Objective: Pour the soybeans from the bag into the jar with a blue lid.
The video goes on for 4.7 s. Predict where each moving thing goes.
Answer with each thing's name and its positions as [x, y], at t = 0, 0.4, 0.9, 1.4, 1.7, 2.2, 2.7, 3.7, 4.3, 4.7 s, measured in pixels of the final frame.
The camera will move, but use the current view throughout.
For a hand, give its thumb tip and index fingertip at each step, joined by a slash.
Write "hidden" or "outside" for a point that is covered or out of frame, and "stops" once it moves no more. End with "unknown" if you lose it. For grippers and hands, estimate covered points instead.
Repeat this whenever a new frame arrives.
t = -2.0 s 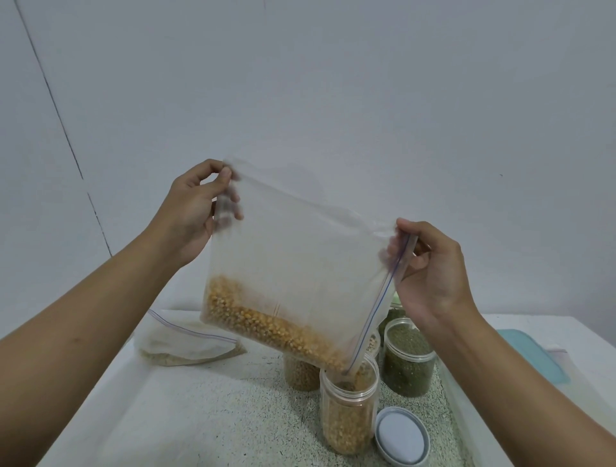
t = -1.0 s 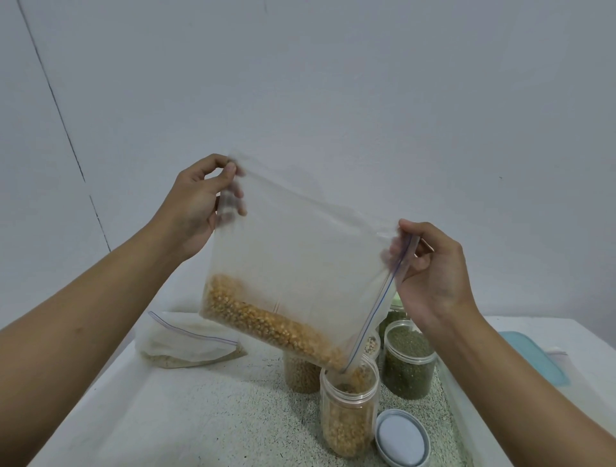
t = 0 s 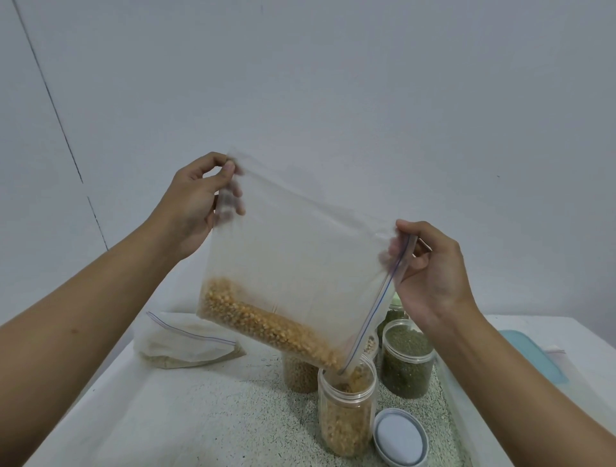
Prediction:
clear zip bag for yellow kernels: [302, 267] [303, 266] [304, 266] [306, 266] [305, 266] [304, 266] [311, 269] stops
left hand: [234, 164]/[239, 175] [236, 164]/[242, 176] [237, 163]/[243, 174] [239, 162]/[244, 173] [239, 161]/[246, 171] [238, 161]/[244, 173] [246, 164]/[252, 176] [254, 160]/[260, 174] stops
right hand: [393, 226]/[400, 228] [396, 225]/[401, 225] [397, 226]/[404, 227] [398, 226]/[404, 227] [398, 226]/[404, 227] [397, 227]/[404, 228] [405, 230]/[412, 233] [412, 231]/[420, 233] [412, 232]/[420, 235] [409, 234]/[417, 237]

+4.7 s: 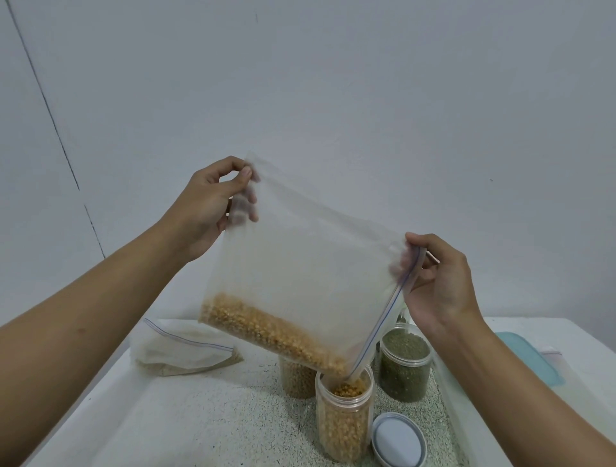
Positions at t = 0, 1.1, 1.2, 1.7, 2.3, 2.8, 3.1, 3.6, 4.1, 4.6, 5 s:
left hand: [251, 169]/[257, 183] [257, 169]/[262, 183] [257, 169]/[262, 182] [253, 166]/[257, 180] [251, 166]/[255, 179] [251, 166]/[256, 180] [246, 163]/[251, 177] [244, 154]/[249, 170] [254, 157]/[258, 172] [263, 162]/[267, 178] [258, 159]/[262, 173]

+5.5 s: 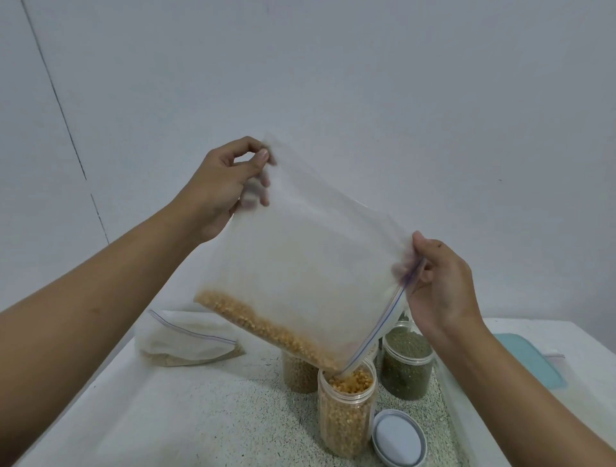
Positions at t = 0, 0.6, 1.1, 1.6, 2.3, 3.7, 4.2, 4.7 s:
clear zip bag for yellow kernels: [310, 265] [315, 259] [314, 263] [313, 262] [314, 267] [330, 256] [310, 265] [314, 283]
left hand: [268, 152]/[272, 166] [284, 148]/[287, 162] [282, 149]/[286, 165] [282, 150]/[284, 166] [295, 157]/[292, 169] [343, 138]/[340, 152] [292, 148]/[296, 164] [239, 254]/[249, 254]
right hand: [411, 235]/[418, 247] [420, 233]/[427, 248] [419, 237]/[426, 249] [418, 237]/[423, 249] [422, 244]/[424, 257] [445, 251]/[446, 261] [430, 234]/[432, 246] [404, 233]/[404, 244]

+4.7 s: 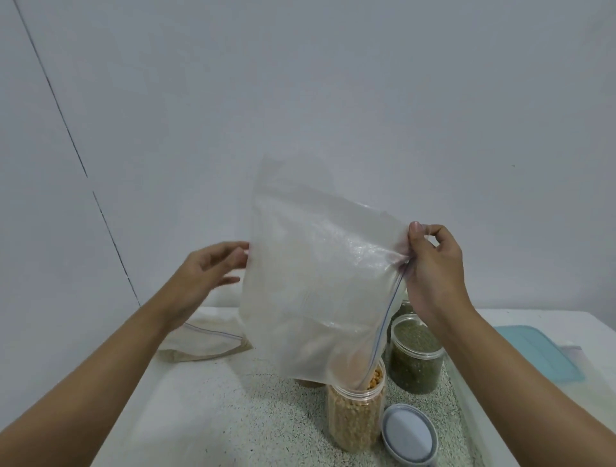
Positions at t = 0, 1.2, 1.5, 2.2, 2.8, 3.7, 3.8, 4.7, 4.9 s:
clear zip bag for yellow kernels: [320, 277] [319, 283] [320, 289] [335, 279] [325, 291] [329, 303] [328, 306] [279, 317] [266, 318]
left hand: [242, 249]/[252, 248] [247, 274]/[249, 270] [251, 248]/[251, 254] [282, 217]/[283, 230] [252, 234]/[243, 250] [247, 314]/[244, 323] [244, 313]/[241, 323] [253, 207]/[261, 228] [250, 209]/[248, 232]
right hand: [414, 223]/[414, 235] [421, 242]/[416, 253] [421, 247]/[416, 260] [440, 249]/[430, 259] [437, 232]/[433, 245] [380, 212]/[386, 198] [380, 216]/[384, 201] [265, 213]/[263, 214] [266, 213]/[273, 224]

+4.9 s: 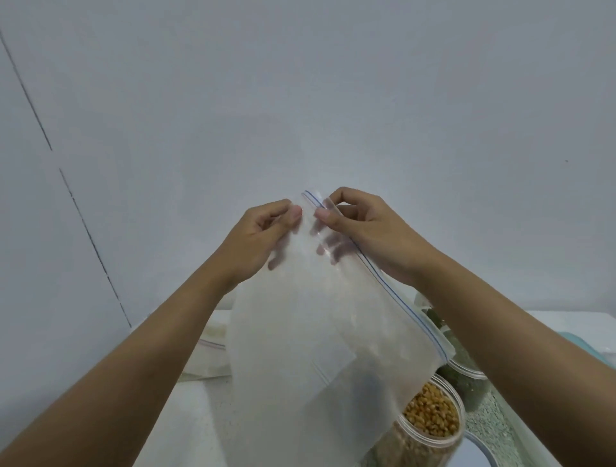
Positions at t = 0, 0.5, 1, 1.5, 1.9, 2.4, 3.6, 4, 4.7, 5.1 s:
clear zip bag for yellow kernels: [322, 347] [280, 298] [386, 300] [586, 323] outside outside outside outside outside outside
rectangular container with teal lid: [585, 347] [585, 347] [585, 347] [585, 347] [585, 347] [585, 347] [585, 347] outside [574, 363] [563, 365]
left hand: [297, 204]/[289, 233] [239, 173]/[247, 195] [297, 177]/[298, 200] [445, 207]/[449, 233] [501, 238]/[501, 260] [552, 317]/[540, 309] [535, 363]/[542, 344] [540, 275]/[534, 283] [516, 364]/[517, 375] [558, 358]/[553, 359]
right hand: [321, 211]/[324, 224] [353, 259]/[360, 267] [459, 220]/[451, 213] [601, 231]/[607, 237] outside outside outside [611, 345]/[611, 349] [613, 352]/[615, 354] outside

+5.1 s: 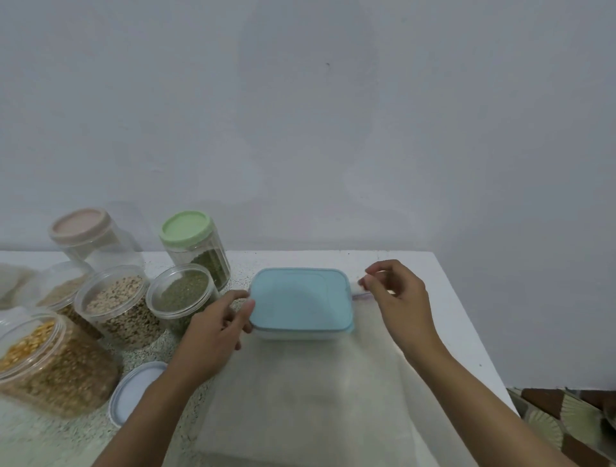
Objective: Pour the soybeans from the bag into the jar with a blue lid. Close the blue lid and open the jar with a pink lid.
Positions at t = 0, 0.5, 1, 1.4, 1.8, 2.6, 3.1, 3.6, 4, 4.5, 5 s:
pale blue round jar lid: [135, 392] [135, 392] [135, 392] [124, 404] [37, 313] outside outside outside outside outside outside
left hand: [249, 299]/[253, 300] [101, 287]/[120, 306] outside outside/[20, 314] outside/[26, 310] [24, 382]/[64, 329] [40, 388]/[66, 324] [33, 396]/[72, 336] [22, 387]/[80, 329] [26, 394]/[74, 336] [49, 394]/[64, 330]
right hand: [371, 280]/[368, 276] [218, 283]/[217, 286] [88, 355]/[91, 350] [109, 419]/[133, 372] [20, 303]/[47, 308] outside outside/[16, 312] outside outside/[12, 312] outside outside

